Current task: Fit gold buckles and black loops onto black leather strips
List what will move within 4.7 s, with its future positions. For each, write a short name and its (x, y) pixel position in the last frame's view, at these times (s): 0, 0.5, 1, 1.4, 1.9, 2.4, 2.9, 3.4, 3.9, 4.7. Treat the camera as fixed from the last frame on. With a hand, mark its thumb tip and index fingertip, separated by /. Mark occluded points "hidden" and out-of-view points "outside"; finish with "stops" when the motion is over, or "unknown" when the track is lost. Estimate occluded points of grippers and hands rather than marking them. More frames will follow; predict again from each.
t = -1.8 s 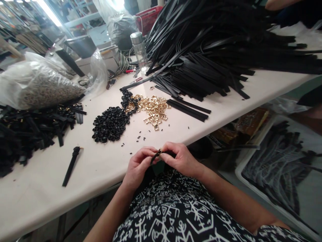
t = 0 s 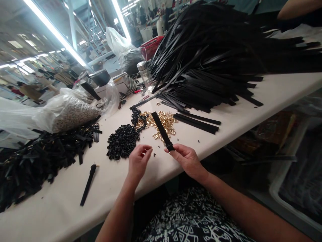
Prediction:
black leather strip with gold buckle: (163, 132) (163, 134) (157, 141) (159, 151) (161, 154) (154, 166) (154, 169) (140, 167) (143, 180) (140, 179)
small black loop: hidden (144, 138) (157, 150) (161, 157) (165, 166) (162, 168) (160, 168) hidden hidden hidden
left hand: (152, 149)/(152, 150) (145, 140)/(144, 141) (158, 154)/(155, 149) (161, 162)/(159, 155) (164, 168)/(166, 165) (159, 163)/(162, 161) (153, 163)/(158, 164) (157, 163)/(162, 157) (158, 172)/(164, 161) (157, 177)/(159, 167)
right hand: (169, 151)/(166, 151) (168, 151)/(169, 156) (162, 155)/(163, 159) (165, 163)/(166, 167) (165, 174)/(166, 174) (166, 172)/(166, 176) (165, 170)/(166, 174) (164, 167)/(169, 175) (161, 171)/(164, 177) (161, 174)/(168, 180)

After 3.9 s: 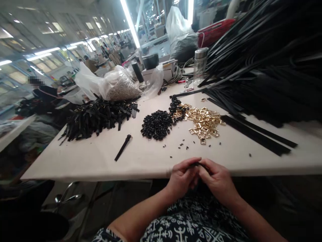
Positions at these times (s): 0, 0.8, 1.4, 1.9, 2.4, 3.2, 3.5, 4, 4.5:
black leather strip with gold buckle: (196, 165) (187, 163) (129, 141) (128, 144) (126, 150) stops
black leather strip: (267, 133) (267, 133) (267, 133) (267, 133) (266, 125) (203, 164) (228, 160) (216, 184) (217, 180)
left hand: (196, 166)/(199, 158) (190, 170)/(194, 162) (133, 141)/(131, 140) unknown
right hand: (197, 166)/(196, 173) (195, 169)/(201, 178) (219, 152)/(215, 147) (255, 131)/(256, 127) (264, 127)/(257, 128) (205, 169)/(201, 165) (219, 162)/(219, 155) (214, 189)/(207, 176) (213, 183)/(209, 176)

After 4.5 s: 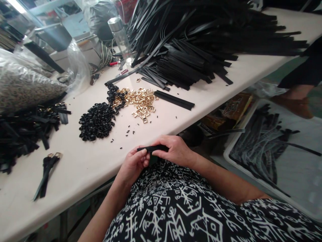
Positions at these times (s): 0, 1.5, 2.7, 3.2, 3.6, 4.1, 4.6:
black leather strip: (153, 149) (146, 142) (158, 127) (145, 130) (145, 140) (152, 150) (152, 143)
small black loop: hidden hidden (113, 110) (136, 133) (141, 140) hidden hidden
left hand: (148, 150)/(147, 152) (144, 141)/(144, 149) (113, 109)/(114, 109) (137, 133)/(136, 130) (139, 139)/(141, 136) (150, 152)/(148, 151) (142, 141)/(143, 142)
right hand: (154, 152)/(150, 148) (149, 147)/(146, 142) (157, 128)/(158, 130) (145, 132)/(147, 133) (147, 140)/(148, 142) (145, 160)/(143, 142) (155, 145)/(153, 146)

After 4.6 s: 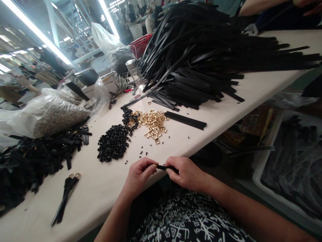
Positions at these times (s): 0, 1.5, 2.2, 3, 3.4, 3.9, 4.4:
black leather strip: (166, 168) (161, 150) (162, 158) (162, 167) (166, 164) (161, 162) (158, 159)
gold buckle: hidden (146, 146) (155, 156) (157, 165) (162, 162) (158, 160) (161, 162)
left hand: (155, 164)/(156, 165) (145, 147)/(143, 146) (151, 152)/(152, 148) (158, 163)/(155, 160) (161, 166)/(159, 162) (158, 162)/(155, 160) (158, 162)/(158, 162)
right hand: (168, 169)/(167, 170) (163, 153)/(160, 154) (160, 161)/(157, 161) (158, 172)/(163, 176) (159, 167)/(167, 173) (164, 167)/(165, 171) (162, 166)/(163, 172)

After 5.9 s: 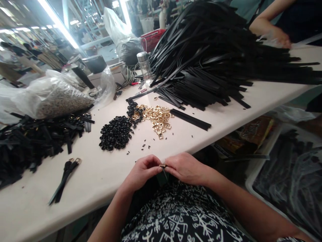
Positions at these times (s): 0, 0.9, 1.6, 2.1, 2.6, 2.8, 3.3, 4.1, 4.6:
black leather strip: (163, 167) (158, 135) (163, 125) (162, 124) (156, 127) (153, 128) (148, 137) (145, 146) (139, 157)
small black loop: hidden (156, 139) (165, 137) (166, 135) (160, 136) (159, 137) (155, 142) hidden hidden
gold buckle: (163, 166) (153, 150) (165, 148) (170, 143) (165, 144) (163, 146) hidden hidden hidden
small black loop: hidden hidden hidden (134, 125) (147, 136) (154, 141) (159, 149) (156, 155) hidden
left hand: (163, 168)/(160, 168) (154, 150)/(153, 149) (165, 150)/(165, 150) (134, 126)/(135, 127) (147, 137)/(145, 138) (154, 143)/(151, 145) (158, 153)/(156, 147) (151, 152)/(151, 148) (153, 153)/(158, 150)
right hand: (165, 169)/(169, 171) (155, 153)/(156, 145) (163, 145)/(159, 145) (166, 142)/(166, 146) (162, 143)/(164, 148) (160, 145)/(162, 150) (161, 153)/(163, 158) (157, 158)/(157, 162) (158, 157)/(158, 161)

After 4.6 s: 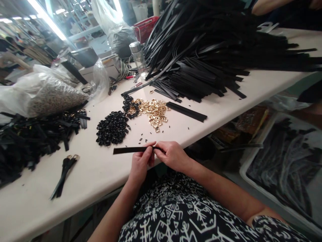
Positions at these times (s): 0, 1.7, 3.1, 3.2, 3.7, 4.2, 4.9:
black leather strip: (136, 150) (77, 167) stops
black leather strip: (188, 110) (186, 107) (181, 148) (181, 150) (174, 160) (169, 159) (169, 159)
left hand: (150, 145)/(154, 143) (95, 149)/(95, 150) (168, 163)/(167, 161) (167, 164)/(166, 162) (163, 158)/(161, 150) (163, 161)/(160, 148) (157, 163)/(152, 155)
right hand: (155, 149)/(155, 153) (188, 107)/(186, 110) (186, 131)/(180, 124) (197, 128)/(197, 114) (167, 164)/(165, 158) (168, 162)/(167, 161) (169, 160)/(170, 162)

